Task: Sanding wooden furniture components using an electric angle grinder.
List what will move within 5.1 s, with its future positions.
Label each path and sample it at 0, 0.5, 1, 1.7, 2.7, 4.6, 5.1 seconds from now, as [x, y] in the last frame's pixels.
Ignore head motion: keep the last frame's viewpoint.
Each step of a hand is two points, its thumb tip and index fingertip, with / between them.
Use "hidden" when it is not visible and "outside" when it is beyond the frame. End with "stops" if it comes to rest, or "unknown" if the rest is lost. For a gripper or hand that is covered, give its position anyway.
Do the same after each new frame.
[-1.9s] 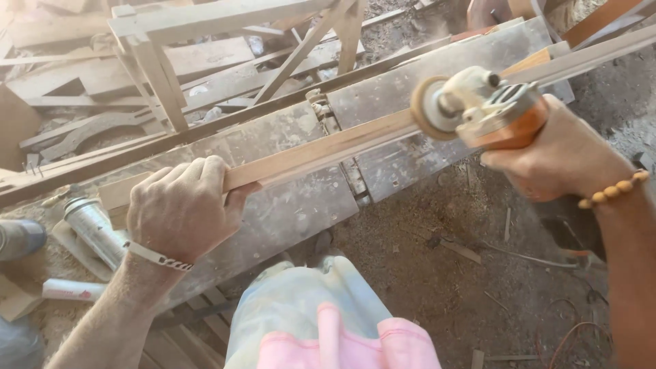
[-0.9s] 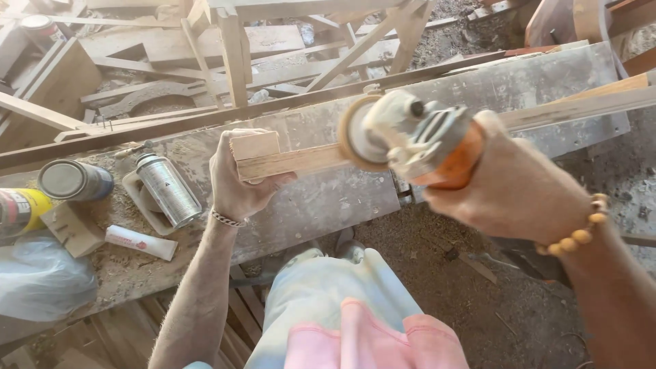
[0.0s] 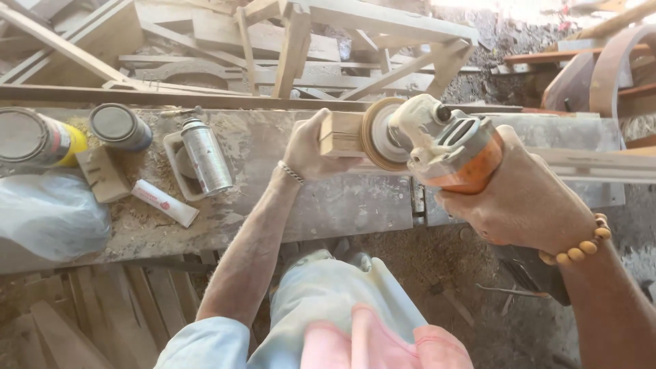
orange angle grinder: [461, 156] [443, 150] [422, 154] [407, 152] [472, 188] [617, 347] [635, 364]
slatted wooden frame: [605, 164] [600, 170] [602, 170] [604, 161] [603, 169] [602, 192] [603, 184]
left hand: [359, 158]/[346, 124] [357, 159]/[342, 124] [353, 163]/[339, 126] [354, 162]/[339, 114] [356, 154]/[343, 116] [561, 113]/[511, 73] [560, 162]/[524, 132]
right hand: [432, 198]/[447, 153] [407, 205]/[417, 169] [469, 223]/[482, 180] [393, 207]/[420, 157] [409, 214]/[422, 172] [614, 338]/[614, 319] [637, 360]/[629, 343]

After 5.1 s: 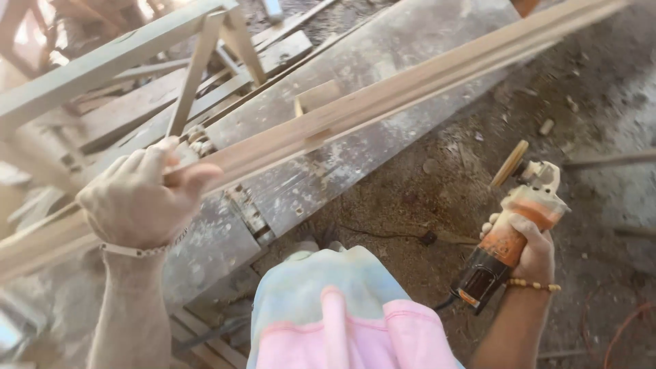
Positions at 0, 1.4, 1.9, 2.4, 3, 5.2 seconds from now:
orange angle grinder: [518, 228] [276, 91] [263, 137] [289, 138] [370, 65] hidden
slatted wooden frame: [318, 125] [178, 289] [178, 289] [178, 289] [291, 196] [203, 332]
left hand: [216, 173]/[171, 173] [305, 238]/[247, 180] [295, 207]/[251, 163] [329, 203]/[279, 142] [205, 253]/[198, 248] outside
right hand: [512, 225]/[505, 207] [260, 59]/[258, 67] unknown

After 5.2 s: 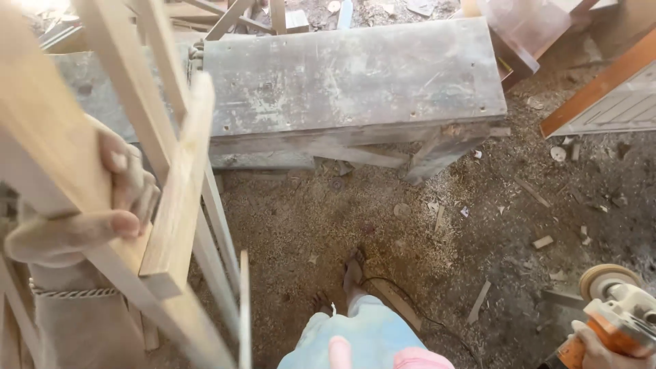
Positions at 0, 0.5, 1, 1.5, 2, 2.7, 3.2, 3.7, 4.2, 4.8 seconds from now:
orange angle grinder: hidden hidden hidden outside [528, 325] [522, 307] [534, 301] [470, 235] [417, 195] [430, 184]
slatted wooden frame: [159, 144] [300, 221] [378, 259] [380, 249] [384, 207] [313, 172] [312, 166] [297, 164] stops
left hand: [129, 214]/[118, 162] [231, 338]/[247, 304] [353, 325]/[352, 310] [386, 274]/[372, 283] [378, 184]/[364, 215] [335, 132]/[327, 123] [331, 127]/[335, 107] [367, 152]/[356, 131] [423, 267]/[430, 255] [407, 267]/[419, 236]

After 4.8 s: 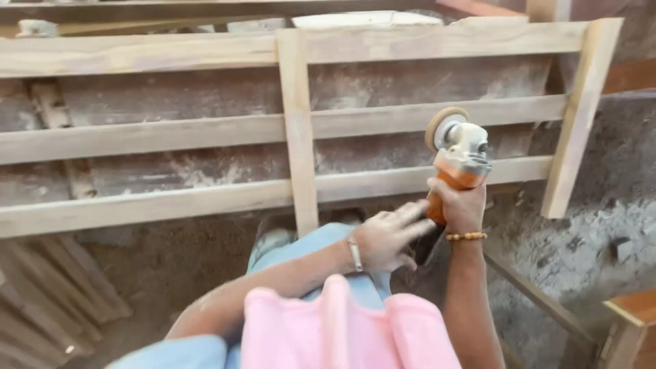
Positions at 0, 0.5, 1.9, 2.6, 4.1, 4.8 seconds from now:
orange angle grinder: [456, 176] [466, 96] [401, 91] [366, 99] [409, 103] [450, 86]
left hand: [406, 269]/[428, 238] [463, 94]/[454, 118] [401, 92]/[401, 102] [372, 102]/[382, 104] [405, 101]/[406, 100] [451, 85]/[450, 88]
right hand: [436, 187]/[449, 170] [444, 105]/[475, 103] [378, 101]/[411, 94] [357, 112]/[392, 106] [398, 111]/[418, 96] [443, 96]/[465, 88]

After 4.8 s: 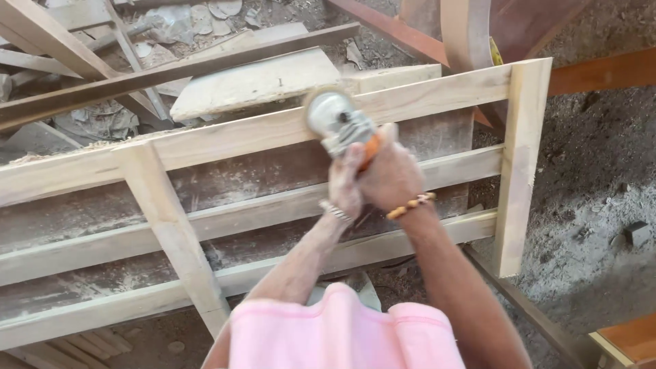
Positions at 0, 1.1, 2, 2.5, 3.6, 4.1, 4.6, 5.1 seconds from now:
orange angle grinder: [356, 144] [493, 122] [474, 123] [456, 116] [386, 137] [341, 131] [417, 146] [288, 243]
left hand: [351, 149]/[364, 136] [516, 118]/[499, 124] [484, 126]/[474, 130] [466, 117]/[458, 128] [384, 137]/[395, 129] [340, 138]/[363, 130] [413, 149]/[416, 147] [278, 245]/[297, 224]
right hand: [343, 163]/[375, 144] [466, 138]/[488, 125] [447, 141]/[461, 138] [437, 132]/[459, 115] [389, 143]/[408, 135] [343, 151]/[366, 133] [382, 167]/[415, 152] [262, 259]/[292, 241]

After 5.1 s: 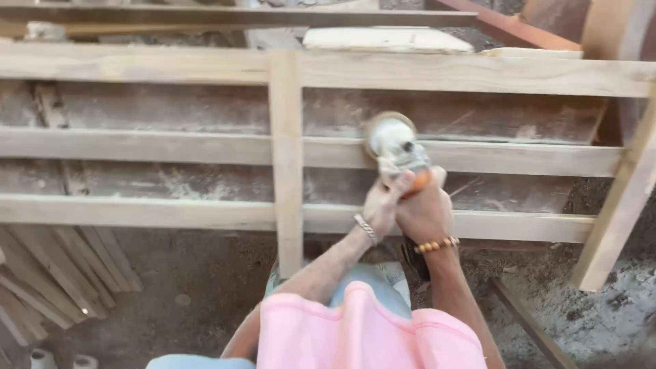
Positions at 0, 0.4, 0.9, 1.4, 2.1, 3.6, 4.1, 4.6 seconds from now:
orange angle grinder: [406, 172] [356, 175] [352, 192] [378, 193] [427, 200] [590, 182] [594, 169] [567, 183]
left hand: [401, 170]/[406, 164] [350, 176]/[367, 171] [353, 197]/[370, 191] [376, 199]/[389, 188] [426, 210]/[427, 200] [585, 187]/[570, 186] [613, 173]/[593, 171] [597, 179]/[583, 177]
right hand: [385, 178]/[412, 171] [334, 187]/[373, 186] [340, 206]/[376, 201] [367, 205]/[397, 199] [416, 216]/[435, 206] [567, 182]/[587, 184] [582, 175]/[598, 189] [562, 184]/[579, 185]

